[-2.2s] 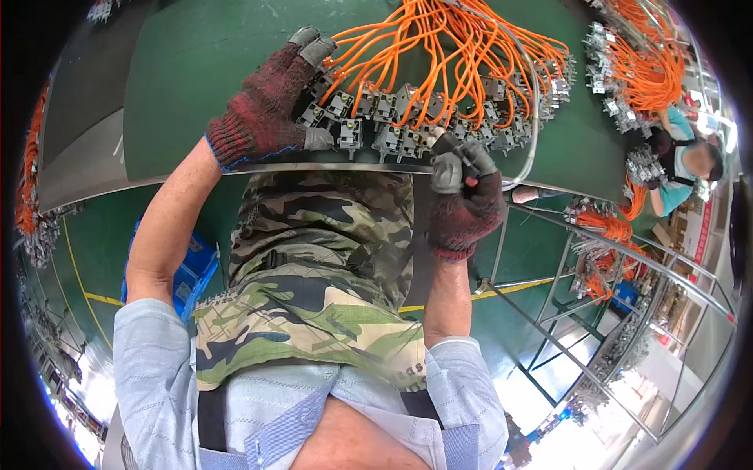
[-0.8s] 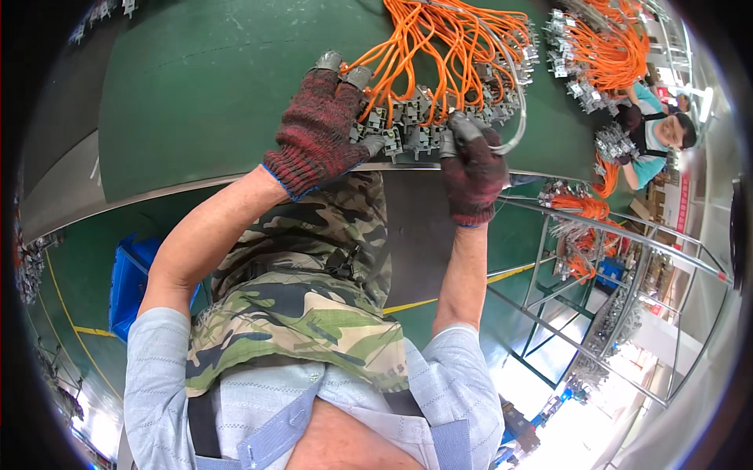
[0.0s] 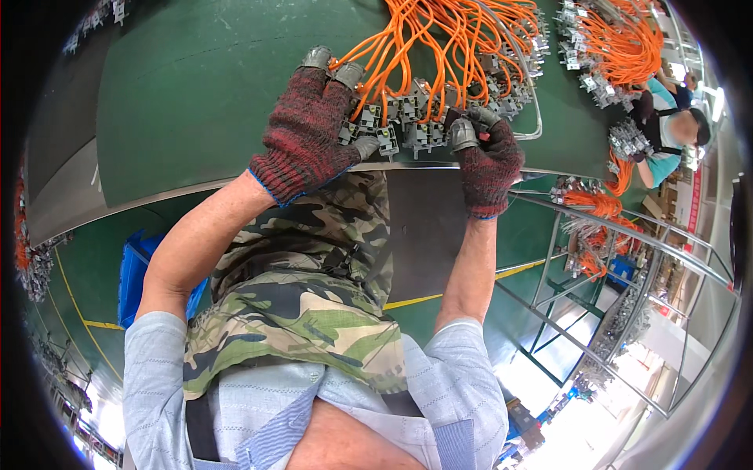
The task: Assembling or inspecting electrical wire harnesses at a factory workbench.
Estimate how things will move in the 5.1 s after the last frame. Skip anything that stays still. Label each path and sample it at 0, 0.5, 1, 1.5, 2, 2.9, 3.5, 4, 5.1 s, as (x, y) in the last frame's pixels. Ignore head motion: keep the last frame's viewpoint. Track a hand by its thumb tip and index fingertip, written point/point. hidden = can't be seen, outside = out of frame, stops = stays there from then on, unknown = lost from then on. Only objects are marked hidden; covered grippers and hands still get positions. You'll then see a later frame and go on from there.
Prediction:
black test probe with grey cable: (456, 122) (453, 124) (457, 124) (455, 130) (455, 130) (439, 126) (417, 128) (419, 146) (402, 127)
right hand: (458, 123)/(466, 112) (458, 130)/(467, 117) (463, 131)/(475, 122) (460, 139)/(475, 130) (450, 148)/(467, 135) (439, 132)/(451, 116) (420, 141)/(433, 125) (425, 154)/(438, 138) (408, 132)/(424, 119)

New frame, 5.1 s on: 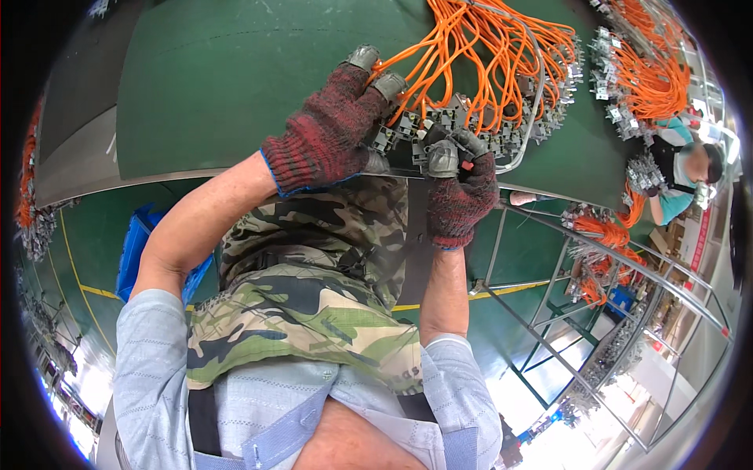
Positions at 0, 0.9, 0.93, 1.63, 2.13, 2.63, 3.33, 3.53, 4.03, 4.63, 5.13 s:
black test probe with grey cable: (435, 137) (468, 166) (467, 165) (464, 160) (450, 140) (444, 139) (448, 133) (439, 132) (434, 136) (442, 134) (427, 121)
left hand: (380, 150)/(398, 80) (422, 155)/(452, 103) (419, 151)/(451, 102) (410, 109)/(429, 90) (406, 115)/(426, 90) (413, 114)/(430, 92) (414, 122)/(429, 61) (415, 121)/(429, 60) (409, 122)/(427, 61) (396, 105)/(425, 57) (400, 107)/(421, 59)
right hand: (441, 143)/(458, 133) (472, 175)/(486, 165) (471, 175)/(485, 164) (467, 168)/(481, 157) (450, 150)/(469, 137) (434, 153)/(456, 137) (446, 145)/(468, 132) (430, 145)/(456, 132) (421, 151)/(443, 135) (430, 148)/(453, 131) (414, 133)/(441, 117)

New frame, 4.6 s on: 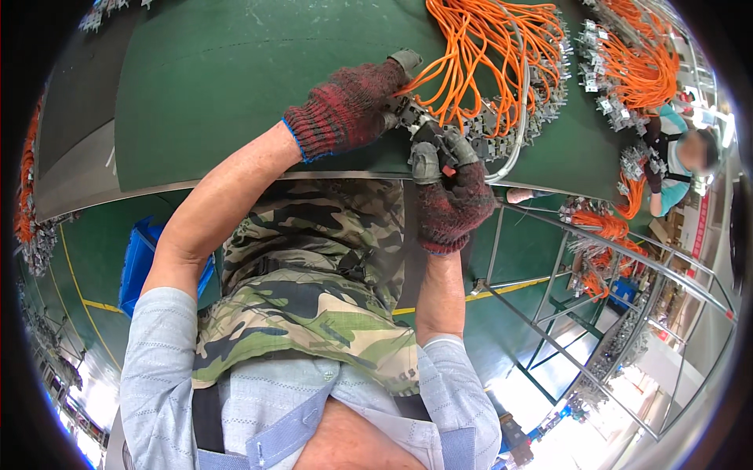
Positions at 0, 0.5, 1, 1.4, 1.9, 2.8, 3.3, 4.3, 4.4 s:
black test probe with grey cable: (431, 136) (414, 123) (417, 123) (409, 121) (428, 140) (420, 156) (421, 145) hidden hidden
left hand: (386, 110)/(411, 62) (390, 112)/(408, 64) (391, 108)/(409, 64) (386, 106)/(405, 63) (365, 142)/(380, 91) (383, 143)/(382, 113) (394, 133)/(388, 91) (382, 129)/(386, 95) (381, 129)/(386, 96)
right hand: (419, 150)/(441, 133) (403, 137)/(429, 120) (408, 136)/(433, 118) (402, 130)/(419, 110) (419, 143)/(436, 126) (412, 149)/(418, 148) (415, 133)/(419, 122) (488, 134)/(491, 115) (503, 128)/(505, 109)

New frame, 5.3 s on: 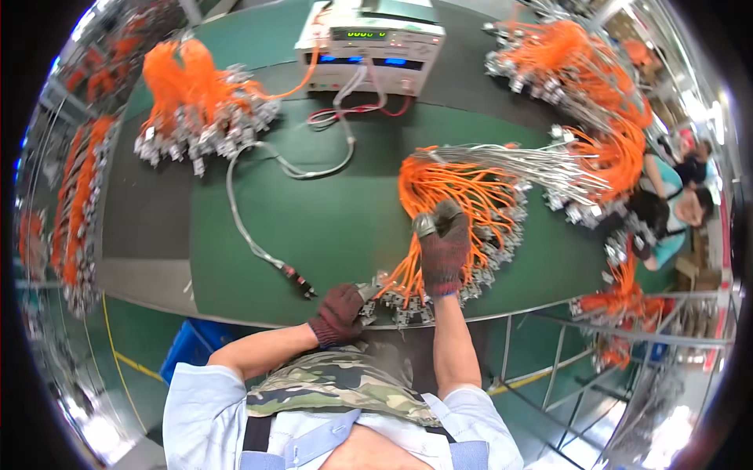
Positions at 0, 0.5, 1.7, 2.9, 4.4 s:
orange wire harness bundle: (461, 217) (462, 211) (595, 172) (580, 162) (580, 162)
orange wire harness bundle: (221, 100) (221, 100) (221, 100) (221, 100) (234, 117)
orange wire harness bundle: (171, 100) (171, 100) (171, 100) (202, 85) (185, 134)
left hand: (368, 321)/(369, 294) (361, 322)/(368, 300) (435, 276)/(424, 258) (179, 41)/(169, 61) (180, 132)/(172, 121)
right hand: (419, 218)/(437, 206) (458, 154)/(437, 137) (622, 144)/(622, 133) (221, 46)/(252, 26) (200, 93)/(203, 86)

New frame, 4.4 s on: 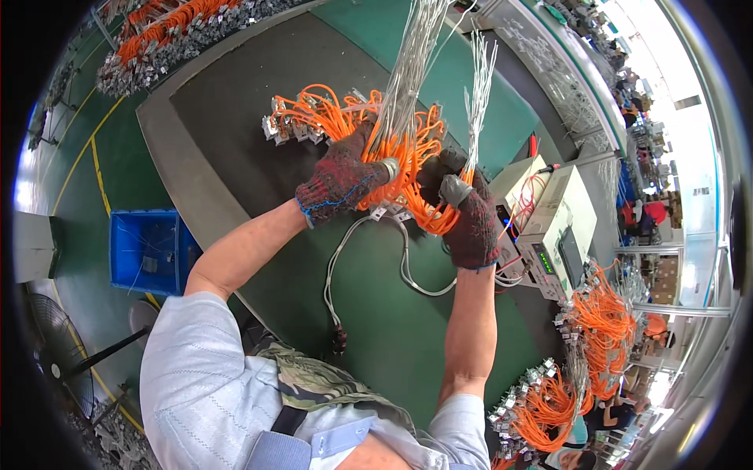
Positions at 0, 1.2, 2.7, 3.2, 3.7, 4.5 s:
orange wire harness bundle: (435, 209) (404, 261) (388, 254) (383, 248) (388, 316) (404, 343)
orange wire harness bundle: (371, 135) (370, 182) (361, 152) (368, 159) (343, 104) (341, 128)
left hand: (391, 165)/(385, 127) (358, 153)/(358, 136) (373, 102)/(363, 89) (428, 134)/(414, 104) (369, 35)/(354, 38) (372, 149)/(378, 143)
right hand: (453, 183)/(446, 154) (438, 263)/(423, 244) (399, 259)/(383, 209) (411, 235)/(392, 212) (473, 329)/(449, 298) (460, 341)/(452, 311)

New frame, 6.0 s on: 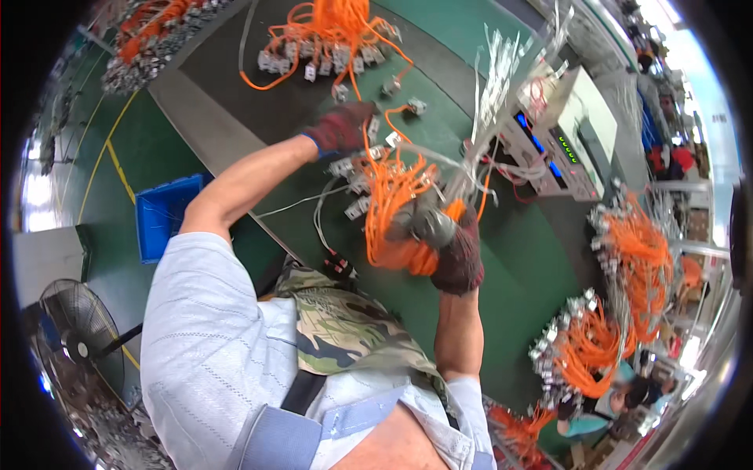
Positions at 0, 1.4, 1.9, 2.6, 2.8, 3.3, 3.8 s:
orange wire harness bundle: (402, 217) (402, 235) (393, 219) (403, 246) (415, 227) (401, 255) (397, 250)
left hand: (370, 134)/(374, 116) (403, 227)/(422, 208) (341, 222)/(342, 194) (394, 244)/(407, 237) (379, 306)/(409, 293) (402, 313)/(423, 275) (408, 301)/(417, 266)
right hand: (429, 213)/(414, 201) (383, 248)/(379, 227) (372, 260)/(373, 236) (389, 259)/(389, 236) (392, 247)/(394, 231) (373, 324)/(371, 290) (432, 256)/(435, 243)

